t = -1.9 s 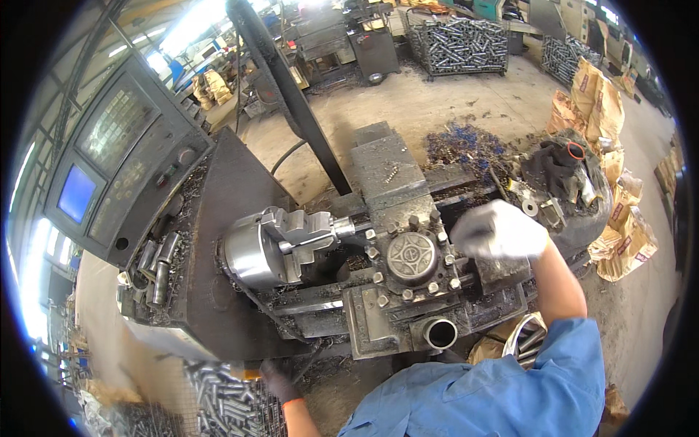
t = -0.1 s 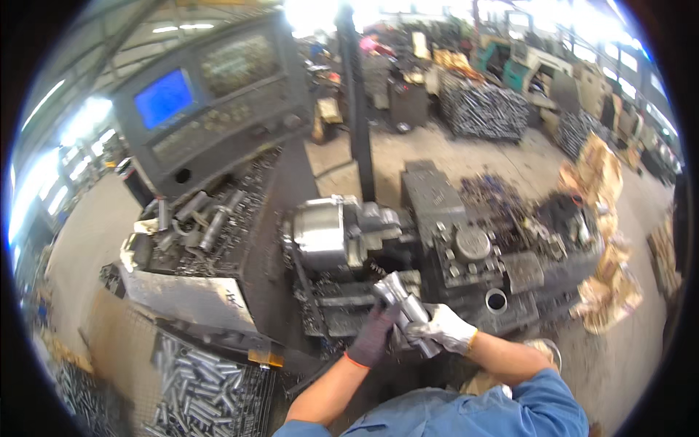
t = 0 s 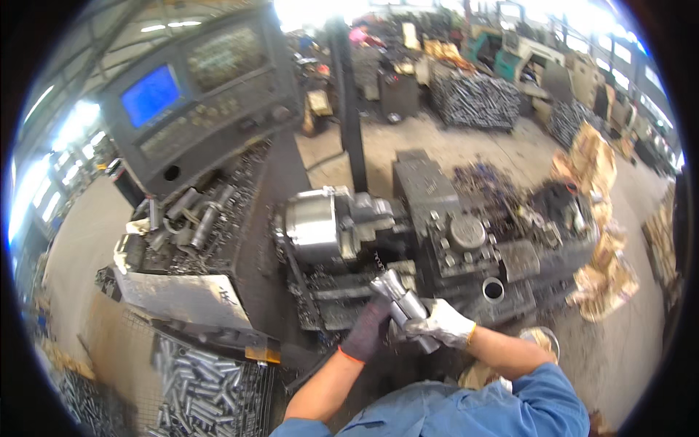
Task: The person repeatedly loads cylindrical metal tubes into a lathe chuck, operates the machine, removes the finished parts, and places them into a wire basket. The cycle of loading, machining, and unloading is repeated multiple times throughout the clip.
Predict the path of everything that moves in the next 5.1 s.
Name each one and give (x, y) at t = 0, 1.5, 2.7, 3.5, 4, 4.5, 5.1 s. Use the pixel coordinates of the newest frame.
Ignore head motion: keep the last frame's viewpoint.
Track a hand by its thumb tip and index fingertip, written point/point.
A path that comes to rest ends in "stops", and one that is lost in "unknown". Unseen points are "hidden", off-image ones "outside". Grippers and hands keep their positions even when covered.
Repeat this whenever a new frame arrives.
flared steel tube: (406, 311) (519, 372) hidden hidden hidden hidden hidden
flared steel tube: (491, 292) (491, 292) (371, 242) (397, 221) (392, 218) stops
steel half sleeve: (401, 315) (379, 338) (366, 259) (383, 231) hidden hidden hidden
steel half sleeve: (414, 307) (411, 311) (379, 249) (382, 220) hidden hidden hidden
left hand: (383, 288)/(400, 282) (366, 312)/(391, 314) (333, 263)/(344, 239) (256, 378)/(272, 375) (263, 371)/(263, 368) (269, 179)/(242, 150) (327, 250)/(305, 224)
right hand: (402, 329)/(403, 314) (520, 391)/(520, 391) (381, 283)/(385, 249) (415, 234)/(417, 223) (410, 219)/(400, 192) (439, 320)/(435, 307) (433, 338)/(422, 336)

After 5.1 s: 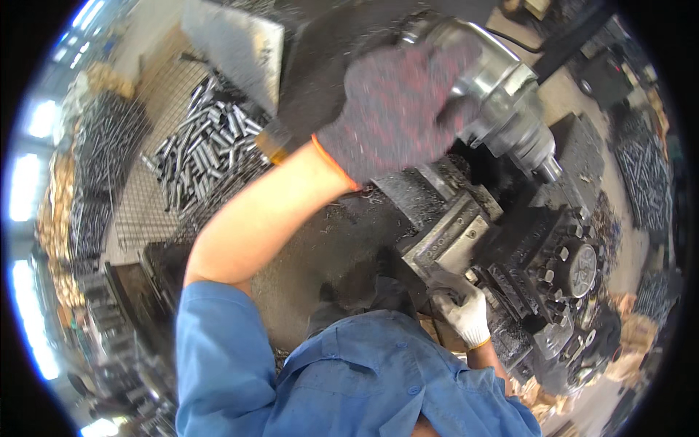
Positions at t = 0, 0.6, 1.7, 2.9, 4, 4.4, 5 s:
flared steel tube: hidden outside outside outside outside (149, 433) outside
flared steel tube: hidden outside outside (205, 434) (212, 431) (209, 436) (204, 431)
steel half sleeve: hidden hidden hidden hidden hidden (154, 426) (227, 431)
steel half sleeve: hidden hidden hidden hidden hidden (150, 423) (223, 428)
left hand: (459, 106)/(465, 52) (284, 387)/(290, 385) outside (217, 426)/outside (210, 421)/(212, 429) (208, 428)/outside outside/(225, 435)
right hand: (436, 297)/(433, 283) (289, 301)/(282, 288) (155, 390)/(154, 391) outside (197, 433)/(194, 427) (161, 427)/(151, 423) (228, 432)/(231, 420)

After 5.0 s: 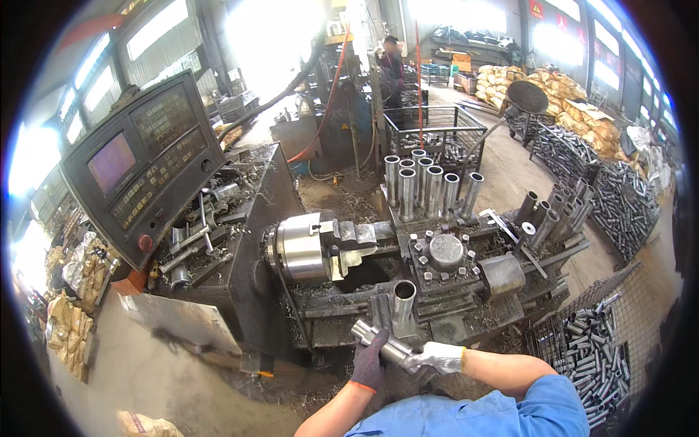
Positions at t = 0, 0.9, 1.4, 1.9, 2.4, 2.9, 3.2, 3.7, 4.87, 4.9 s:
flared steel tube: (388, 345) (461, 316) (461, 316) (461, 316) (461, 316) (461, 316) (461, 316) (461, 316) (376, 428) outside
flared steel tube: (403, 304) (398, 296) (342, 332) (376, 235) (382, 244) (380, 243) (383, 237) stops
steel half sleeve: (391, 353) (400, 339) (338, 338) (381, 246) hidden hidden hidden hidden hidden hidden
steel half sleeve: (398, 347) (408, 326) (385, 317) (383, 231) (366, 243) hidden hidden hidden hidden hidden
left hand: (384, 333)/(379, 325) (410, 307)/(388, 282) (305, 312)/(337, 306) (331, 290)/(336, 266) (312, 381)/(316, 379) (242, 391)/(258, 393) (245, 385)/(256, 388) (191, 248)/(167, 230) outside outside
right hand: (396, 366)/(401, 364) (448, 352)/(452, 338) (388, 328)/(393, 318) (401, 254)/(390, 218) (402, 256)/(402, 242) (395, 254)/(390, 242) (392, 234)/(384, 211) (500, 279)/(500, 268) (379, 416)/(363, 400) (369, 434)/(349, 421)

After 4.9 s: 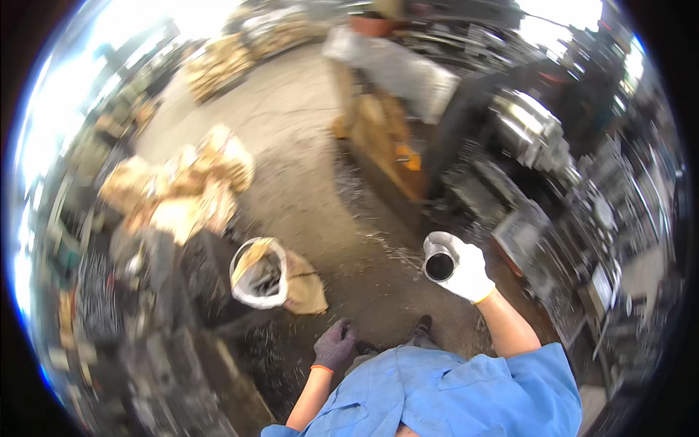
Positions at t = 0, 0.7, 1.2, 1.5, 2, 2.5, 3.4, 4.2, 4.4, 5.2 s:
flared steel tube: hidden outside outside outside outside outside outside outside outside (214, 313)
flared steel tube: (440, 262) (197, 401) (184, 406) (174, 409) stops
steel half sleeve: hidden hidden hidden hidden hidden hidden hidden (138, 428) outside (221, 430)
left hand: (356, 330)/(349, 320) outside outside outside outside outside outside outside outside outside
right hand: (434, 270)/(440, 242) (226, 403)/(213, 394) (202, 395)/(198, 394) (142, 387)/(145, 390) (144, 403)/(136, 400) (127, 378)/(124, 373) (183, 433)/(184, 427) (150, 431)/(129, 432) outside (232, 312)/(227, 300)

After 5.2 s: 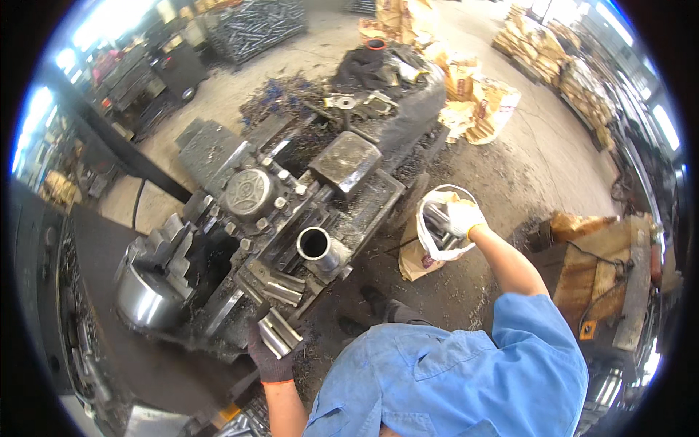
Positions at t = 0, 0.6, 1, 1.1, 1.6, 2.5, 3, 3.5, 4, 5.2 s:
flared steel tube: (321, 250) (270, 344) (223, 301) (196, 298) (202, 222) (191, 222) (191, 222) (191, 222) hidden hidden
steel half sleeve: (278, 333) (273, 347) (233, 308) (217, 306) (201, 239) hidden hidden hidden hidden hidden
steel half sleeve: (283, 287) (291, 283) (235, 291) (215, 289) (192, 228) hidden hidden hidden hidden hidden
left hand: (246, 320)/(269, 302) (245, 326)/(258, 316) (205, 319)/(212, 291) (223, 298)/(229, 280) (246, 383)/(246, 374) (237, 428)/(229, 432) (71, 273)/(45, 277) (338, 413)/(335, 414) (575, 303)/(573, 295) outside
right hand: (439, 234)/(441, 219) (295, 299)/(289, 279) (245, 333)/(241, 289) (235, 316)/(206, 272) (230, 214)/(211, 203) (221, 218)/(200, 198) (324, 278)/(306, 270) (327, 354)/(317, 353) (403, 425)/(396, 423) outside

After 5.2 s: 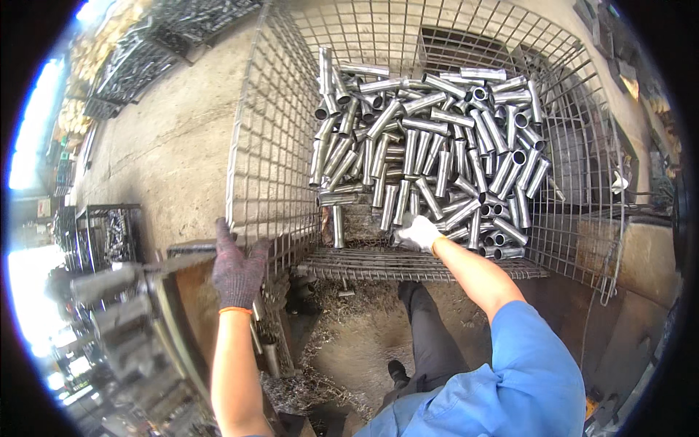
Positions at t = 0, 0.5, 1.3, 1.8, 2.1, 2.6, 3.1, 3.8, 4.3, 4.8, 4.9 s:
flared steel tube: hidden hidden (367, 143) (339, 294) outside outside outside stops
flared steel tube: (384, 118) (384, 118) (388, 119) (396, 320) outside outside outside outside stops
left hand: (255, 247)/(217, 227) (227, 250)/(220, 241) (235, 255)/(225, 236) (279, 287)/(232, 271) outside/(331, 421) outside outside outside outside outside outside
right hand: (395, 233)/(403, 229) (377, 163)/(387, 168) (373, 126)/(376, 134) (390, 335)/(375, 299) outside outside outside outside outside outside outside

